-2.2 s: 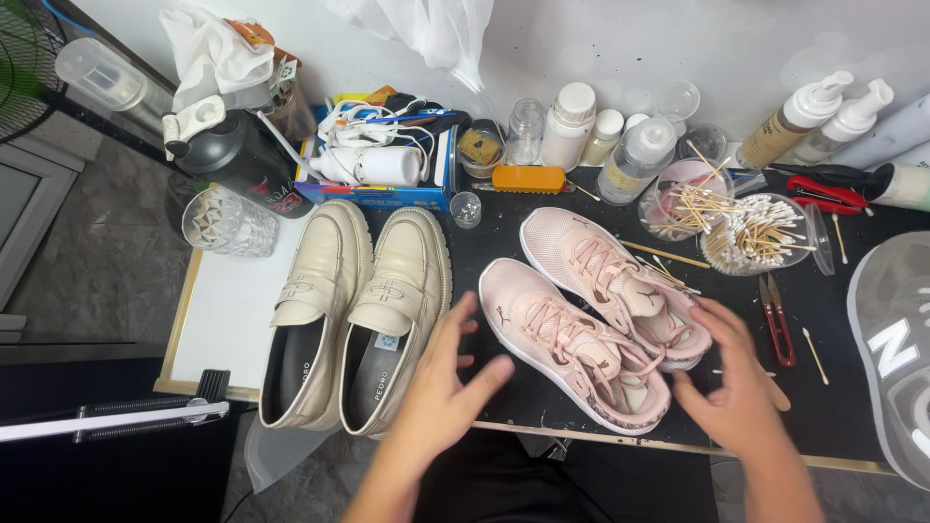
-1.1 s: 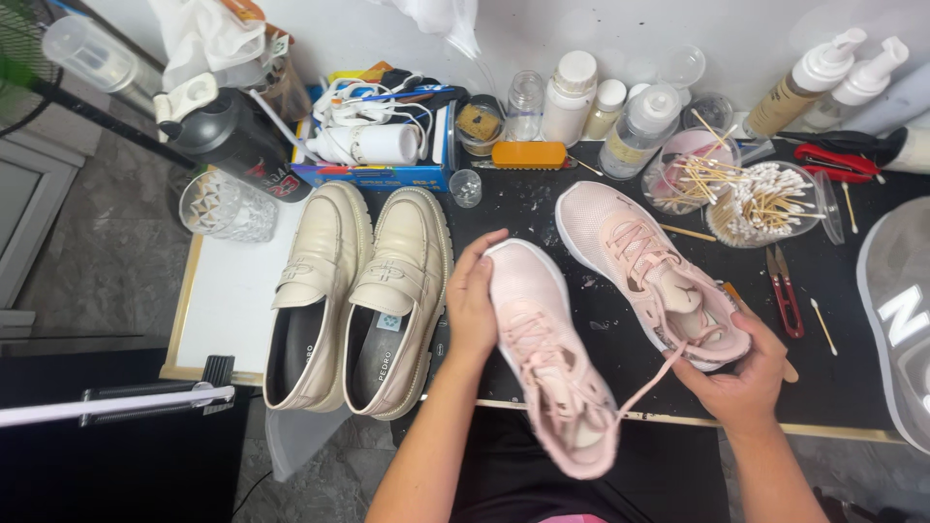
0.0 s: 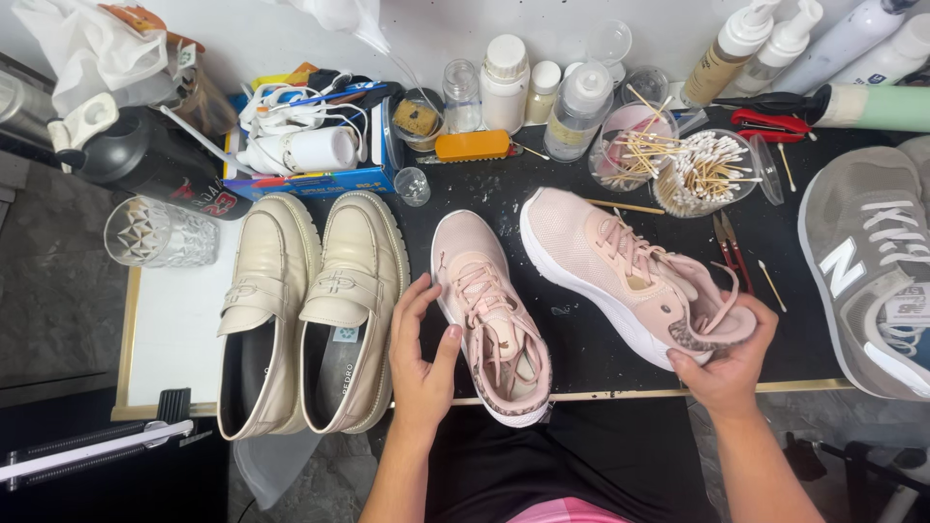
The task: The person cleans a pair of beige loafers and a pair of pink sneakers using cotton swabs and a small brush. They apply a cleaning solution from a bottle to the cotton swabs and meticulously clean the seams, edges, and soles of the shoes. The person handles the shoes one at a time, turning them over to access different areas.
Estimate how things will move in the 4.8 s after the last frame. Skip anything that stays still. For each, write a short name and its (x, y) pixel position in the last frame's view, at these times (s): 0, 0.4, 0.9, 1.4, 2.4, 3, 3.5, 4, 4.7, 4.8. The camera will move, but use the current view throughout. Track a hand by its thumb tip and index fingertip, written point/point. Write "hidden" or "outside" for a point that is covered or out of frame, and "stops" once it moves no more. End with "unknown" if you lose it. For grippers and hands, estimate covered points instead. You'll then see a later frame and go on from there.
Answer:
pink sneaker: (490, 317) (495, 310) (477, 278) (486, 281) (516, 272) (516, 285) (526, 281) (516, 272) stops
pink sneaker: (632, 279) (659, 290) (699, 283) outside hidden hidden hidden hidden hidden hidden
left hand: (465, 328)/(444, 287) (485, 347)/(464, 281) (472, 326)/(479, 259) (489, 301)/(482, 267) (474, 297)/(459, 283) (421, 318)/(445, 274) (499, 363)/(451, 287) (490, 361)/(430, 296) (480, 346)/(439, 275) (480, 347)/(438, 276)
right hand: (670, 347)/(732, 297) (713, 359)/(747, 308) (768, 353)/(796, 299) outside unknown

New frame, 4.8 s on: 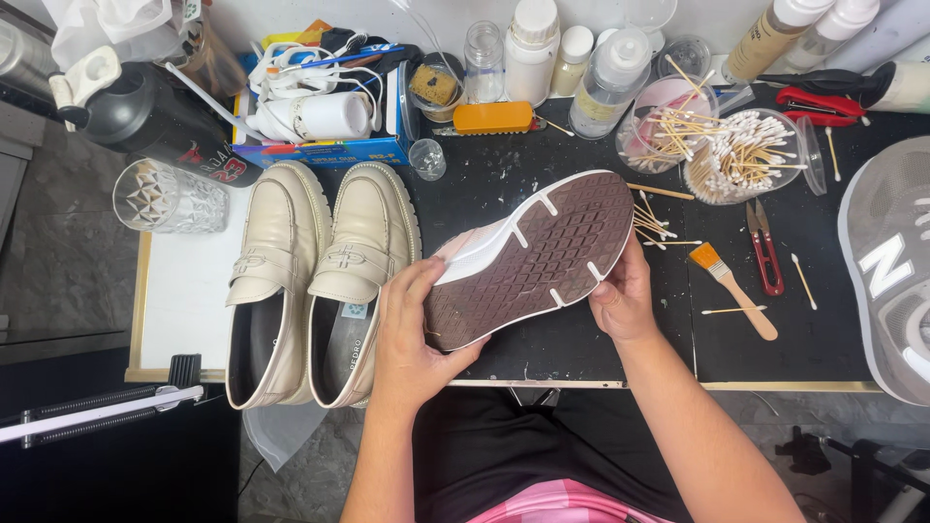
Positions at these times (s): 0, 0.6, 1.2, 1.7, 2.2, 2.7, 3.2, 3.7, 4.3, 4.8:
wooden cotton swab: hidden hidden hidden hidden hidden hidden hidden hidden (666, 31) (674, 56)
left hand: (483, 336)/(440, 262) (482, 330)/(440, 268) (480, 329)/(443, 262) (476, 340)/(464, 260) (519, 318)/(509, 226) (528, 310)/(536, 228) (530, 234)/(516, 220) (516, 222)/(506, 217) (511, 235)/(503, 218) (517, 230)/(503, 220)
right hand: (598, 290)/(610, 210) (603, 279)/(605, 207) (602, 259)/(606, 206) (701, 290)/(707, 281) (715, 287)/(723, 274) (715, 285)/(723, 276) (655, 204)/(660, 203) (663, 195)/(674, 196) (668, 36)/(676, 30) (678, 63)/(680, 62)

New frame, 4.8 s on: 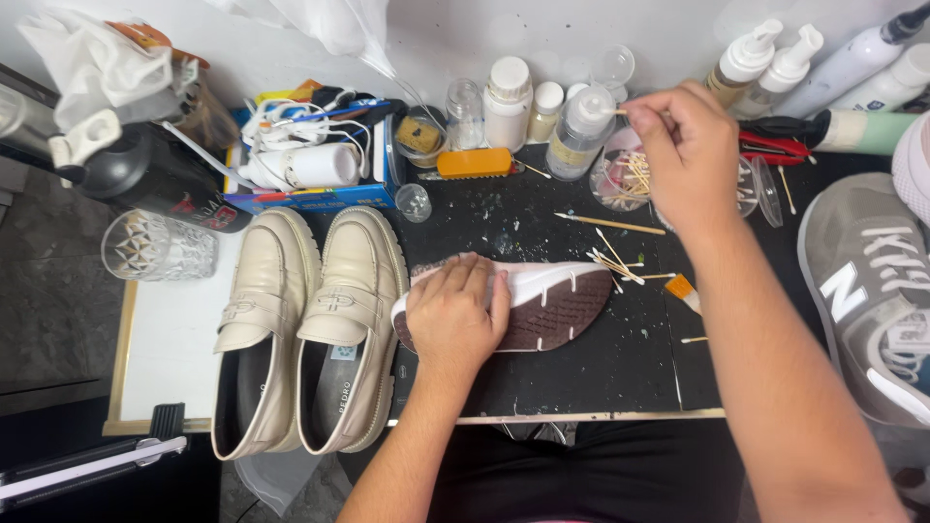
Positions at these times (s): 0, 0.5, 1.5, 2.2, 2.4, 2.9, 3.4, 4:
wooden cotton swab: (628, 112) (616, 281) (616, 275) (613, 275) (612, 276) (610, 274) (617, 273) (625, 278)
right hand: (632, 117)/(633, 116) (598, 282)/(610, 279) (603, 277)/(613, 272) (601, 273)/(608, 270) (600, 276)/(607, 274) (599, 272)/(606, 269) (607, 272)/(614, 268) (613, 277)/(620, 274)

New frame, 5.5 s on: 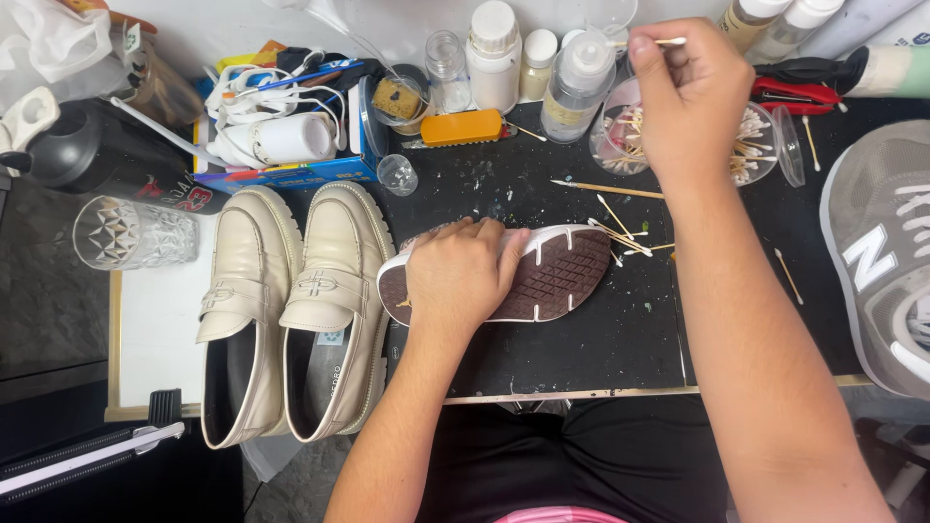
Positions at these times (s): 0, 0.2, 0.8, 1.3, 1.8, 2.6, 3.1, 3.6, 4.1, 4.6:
wooden cotton swab: (648, 42) (667, 130) (613, 250) (605, 247) (618, 253) (632, 260) (603, 253) (605, 258) (619, 262) (661, 266)
left hand: (522, 231)/(492, 239) (538, 239)/(493, 239) stops
right hand: (637, 43)/(638, 41) (648, 133)/(646, 131) (602, 252)/(604, 241) (594, 248)/(595, 238) (605, 252)/(605, 244) (624, 261)/(627, 255) (591, 253)/(594, 245) (598, 256)/(602, 250) (612, 266)/(613, 253) (646, 263)/(648, 267)

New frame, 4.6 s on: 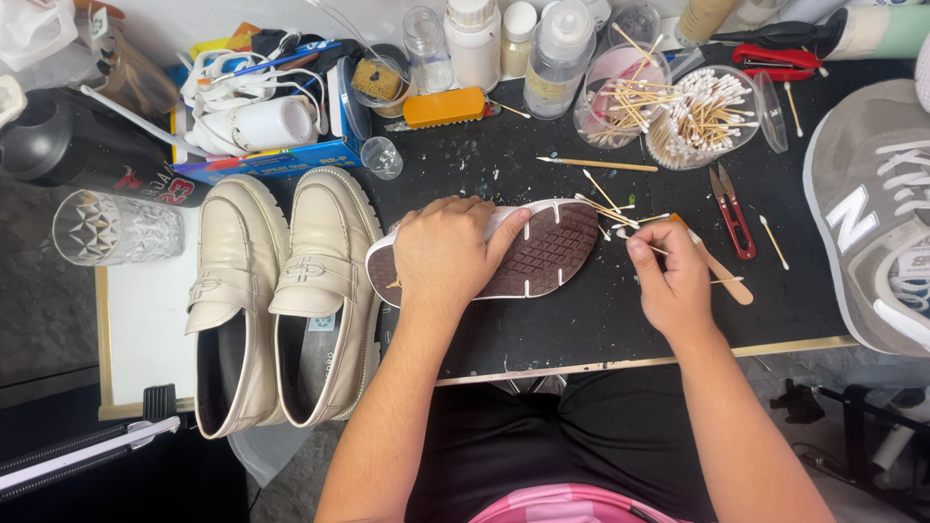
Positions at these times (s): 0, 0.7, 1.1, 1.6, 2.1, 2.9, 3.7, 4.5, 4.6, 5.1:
pink sneaker: (482, 251) (483, 256) (487, 253) (461, 261) (468, 254) (475, 242) stops
wooden cotton swab: (645, 244) (598, 238) (593, 234) (581, 217) hidden hidden hidden hidden hidden hidden
wooden cotton swab: hidden hidden hidden hidden hidden hidden outside (620, 28) (614, 106) (578, 265)
left hand: (524, 218)/(485, 217) outside outside (505, 324)/(484, 214) (490, 303)/(486, 211) (497, 295)/(493, 202) stops
right hand: (630, 241)/(633, 246) (597, 239)/(593, 248) (598, 236)/(596, 240) (575, 213)/(583, 211) (728, 114)/(733, 93) (677, 133)/(688, 127) outside (607, 28)/(624, 30) (602, 102)/(618, 104) (574, 271)/(584, 265)

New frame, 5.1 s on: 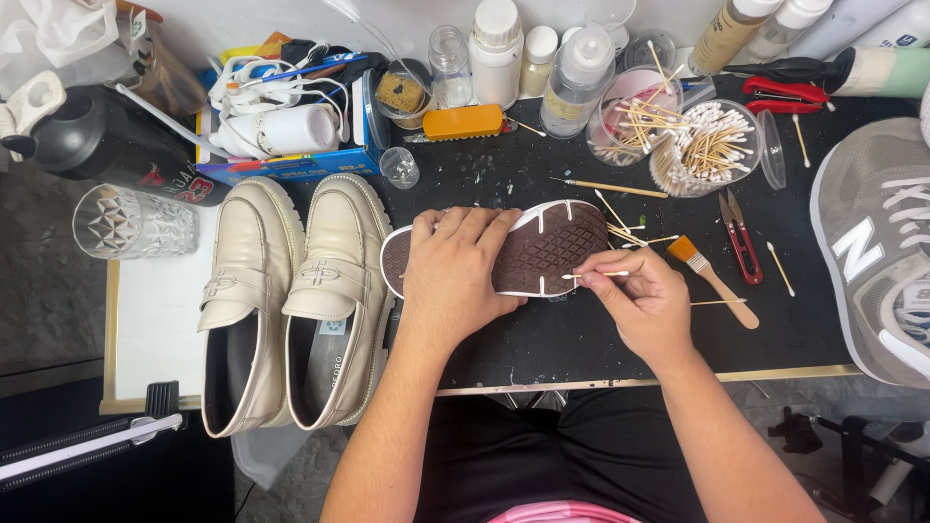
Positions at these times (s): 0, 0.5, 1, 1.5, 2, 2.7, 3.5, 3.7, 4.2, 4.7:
right hand: (592, 280)/(602, 274) (585, 285)/(604, 290) (585, 284)/(603, 291) (583, 283)/(604, 293) (579, 282)/(599, 291) (588, 285)/(611, 294) (588, 277)/(607, 280) (581, 283)/(601, 287) (583, 274)/(603, 281) (587, 277)/(601, 274)

